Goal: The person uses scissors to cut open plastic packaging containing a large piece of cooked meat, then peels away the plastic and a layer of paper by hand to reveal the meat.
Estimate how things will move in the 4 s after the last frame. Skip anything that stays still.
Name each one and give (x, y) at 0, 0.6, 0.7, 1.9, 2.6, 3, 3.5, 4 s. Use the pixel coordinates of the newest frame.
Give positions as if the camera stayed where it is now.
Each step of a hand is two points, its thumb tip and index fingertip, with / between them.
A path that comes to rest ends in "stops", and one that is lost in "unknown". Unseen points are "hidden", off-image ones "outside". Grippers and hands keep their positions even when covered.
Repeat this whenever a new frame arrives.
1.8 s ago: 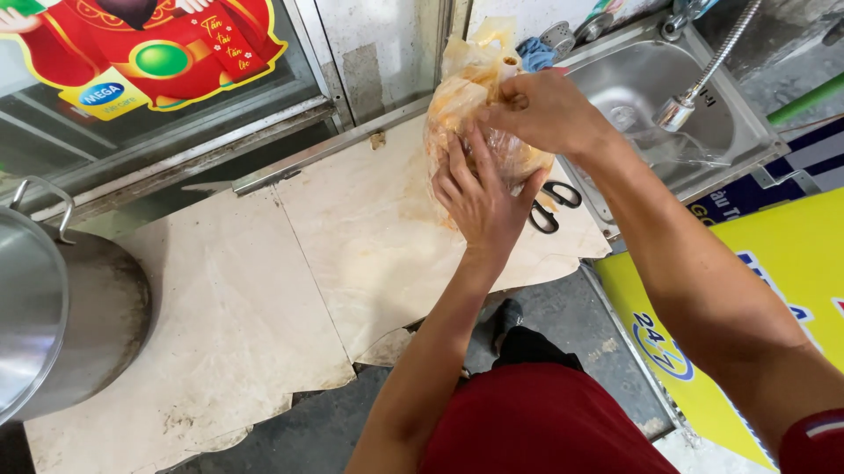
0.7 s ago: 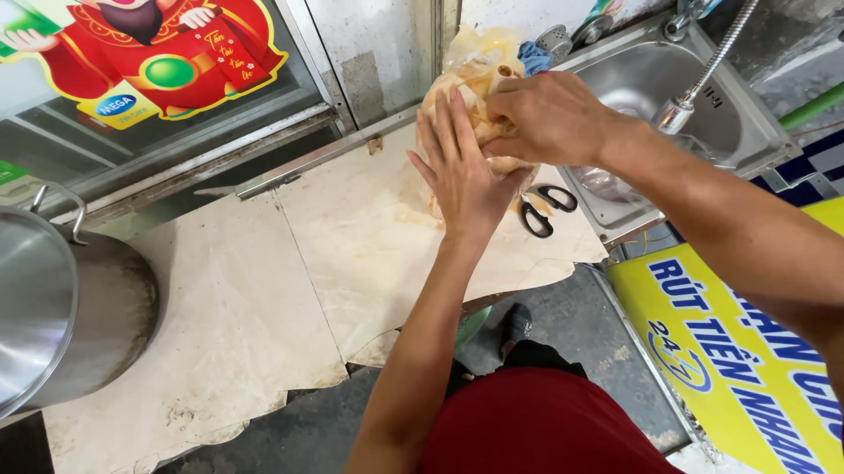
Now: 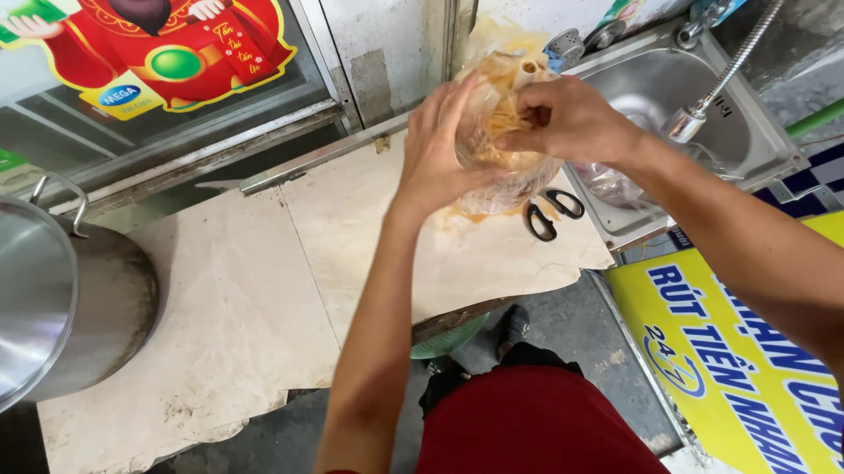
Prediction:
large meat in plastic and paper wrapping: (504, 132) (492, 150) (493, 152) (508, 153) (498, 153) (485, 151) (476, 165) (487, 164)
black-handled scissors: (546, 208) (546, 208) (546, 208) (546, 208) (548, 208) (546, 183) (643, 144) (599, 115)
left hand: (514, 182)/(470, 76) (473, 171)/(476, 111) (469, 171)/(469, 118) (488, 198)/(471, 171) (487, 186)/(470, 163) (494, 147)/(464, 153) (512, 113)/(473, 142) (525, 69)/(510, 136)
right hand: (504, 149)/(543, 134) (512, 143)/(537, 141) (513, 147)/(527, 138) (515, 120)/(509, 85) (545, 223)/(542, 184) (533, 202)/(547, 182) (650, 164)/(645, 140) (657, 146)/(623, 83)

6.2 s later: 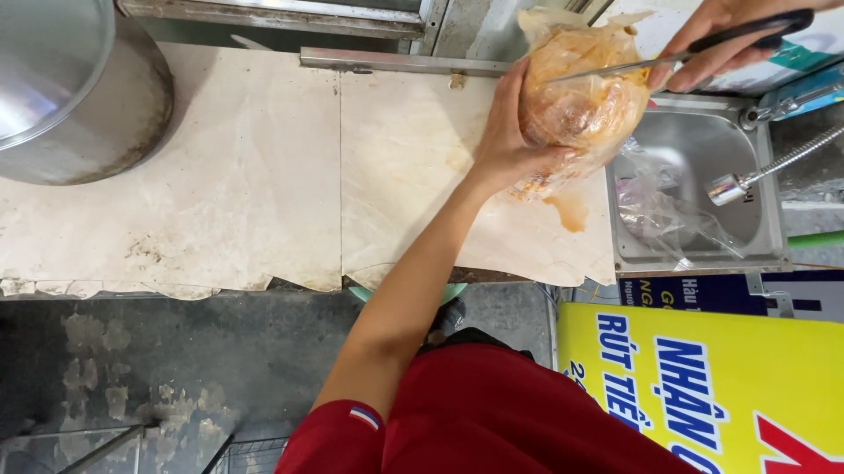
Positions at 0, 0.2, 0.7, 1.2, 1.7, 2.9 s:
large meat in plastic and paper wrapping: (580, 103) (582, 111) (584, 118) (571, 130) (585, 134) (589, 108)
black-handled scissors: hidden (675, 85) (729, 53) (680, 91) (703, 112) (681, 73)
left hand: (570, 150)/(517, 53) (565, 160)/(530, 55) (612, 89)/(577, 44) (624, 158)/(599, 143) (638, 183)/(628, 162) (591, 163)/(506, 104)

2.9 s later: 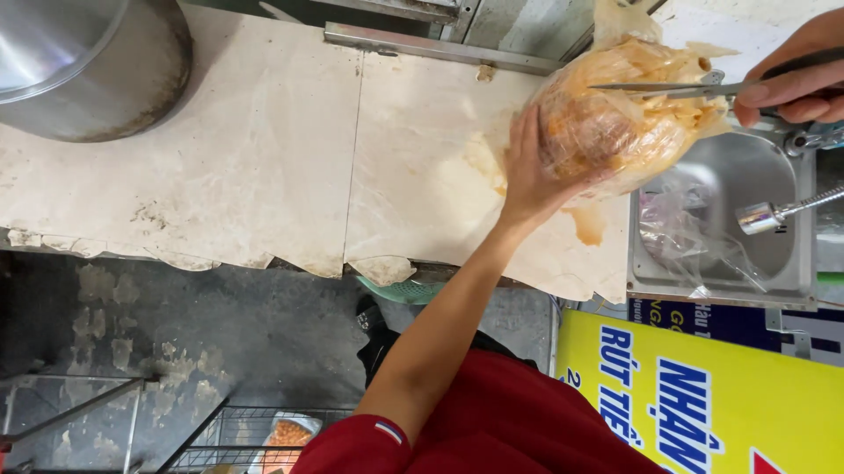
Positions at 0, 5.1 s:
large meat in plastic and paper wrapping: (613, 116) (580, 106)
left hand: (607, 174)/(527, 103) (648, 153)/(689, 86)

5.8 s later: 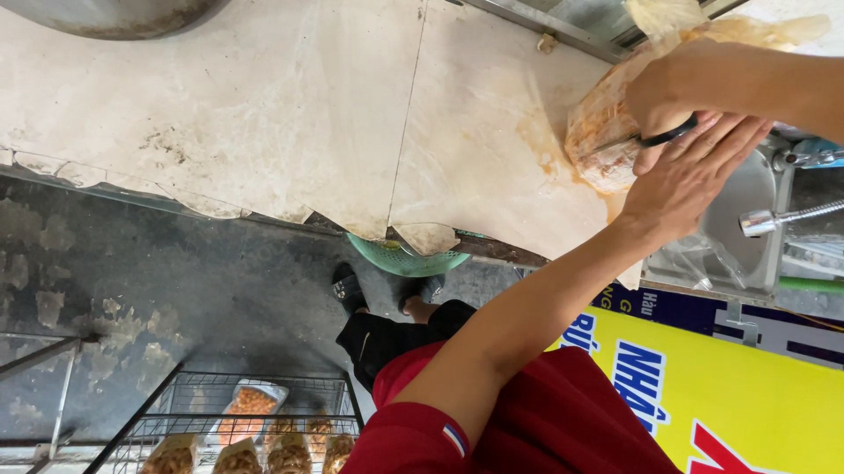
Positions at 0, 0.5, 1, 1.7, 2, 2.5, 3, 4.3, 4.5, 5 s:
large meat in plastic and paper wrapping: (640, 112) (676, 94) (674, 98) (695, 152) (689, 150) (689, 154) (708, 148) (712, 144) (695, 139) (709, 138)
black-handled scissors: hidden (611, 172) (627, 186) (656, 209) (651, 211) (638, 280) (628, 222) (747, 232) stops
left hand: (689, 177)/(766, 123) (689, 187)/(751, 132) (702, 184)/(749, 132) (768, 142)/(769, 81) (778, 114)/(741, 93) (789, 97)/(745, 81) (793, 86)/(757, 74) (768, 95)/(764, 76) (751, 96)/(760, 75) (751, 77)/(739, 54)

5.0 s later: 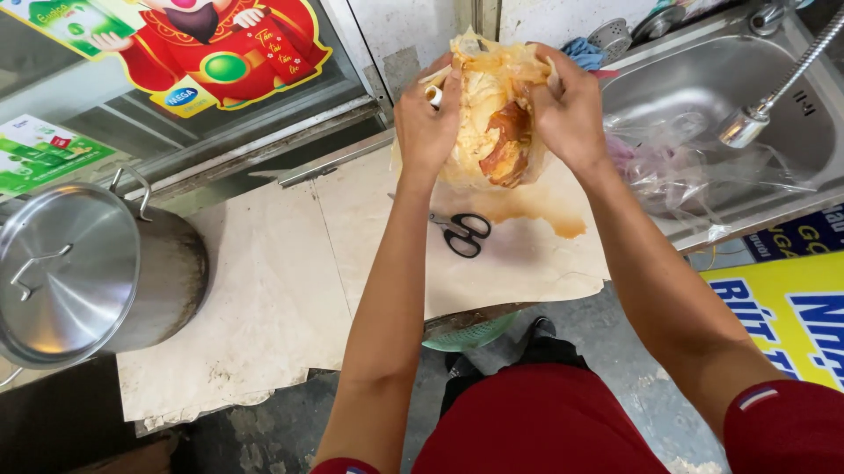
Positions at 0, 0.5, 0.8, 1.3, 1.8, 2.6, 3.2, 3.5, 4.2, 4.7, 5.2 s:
large meat in plastic and paper wrapping: (494, 116) (505, 129) (514, 135) (510, 128) (515, 118) (521, 120) (516, 134) (521, 124) (525, 120) (523, 117) (512, 119)
left hand: (456, 72)/(448, 58) (483, 87)/(474, 57) (493, 114)/(495, 91) (489, 80)/(485, 61) (538, 99)/(489, 48) (507, 86)/(469, 47) (483, 77)/(467, 73) (478, 62)/(466, 72) (487, 55)/(478, 63) (481, 43)/(472, 68) (466, 42)/(460, 58)
right hand: (533, 87)/(531, 53) (508, 59)/(506, 51) (514, 28)/(537, 52) (545, 64)/(532, 66) (553, 109)/(546, 92) (543, 101)/(551, 89) (598, 82)/(558, 84) (545, 167)/(576, 133) (522, 171)/(562, 136) (534, 164)/(556, 148) (560, 155)/(563, 154)

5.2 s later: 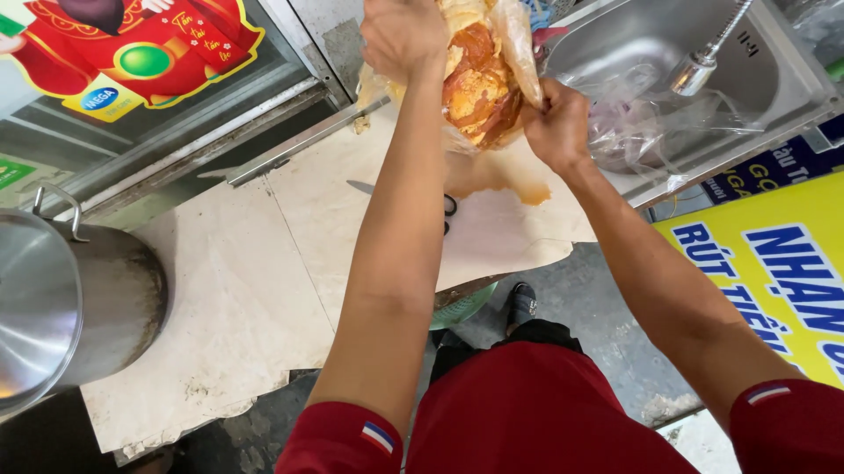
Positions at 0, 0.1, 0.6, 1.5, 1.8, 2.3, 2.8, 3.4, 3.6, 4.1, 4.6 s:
large meat in plastic and paper wrapping: (477, 72) (481, 72) (477, 68) (416, 114) (410, 111) (435, 109) (437, 114) stops
black-handled scissors: (446, 211) (446, 211) (446, 211) (446, 211) (446, 211) (446, 211) (445, 220) (528, 202) (571, 170) (558, 132) (550, 114)
left hand: outside/(413, 10) outside/(409, 9) outside/(395, 22) (338, 132)/(349, 135) (340, 139)/(308, 155) (452, 73)/(472, 47) (455, 67)/(449, 52) (466, 67)/(476, 42) (471, 64)/(463, 53) (467, 51)/(469, 40) (474, 68)/(469, 27)
right hand: (533, 106)/(535, 105) (533, 101)/(538, 90) (509, 124)/(551, 82) (479, 48)/(482, 42) (463, 64)/(458, 19) (500, 115)/(511, 91) (451, 229)/(430, 195) (528, 222)/(535, 215) (547, 199)/(540, 192) (547, 127)/(512, 149) (540, 103)/(501, 127)

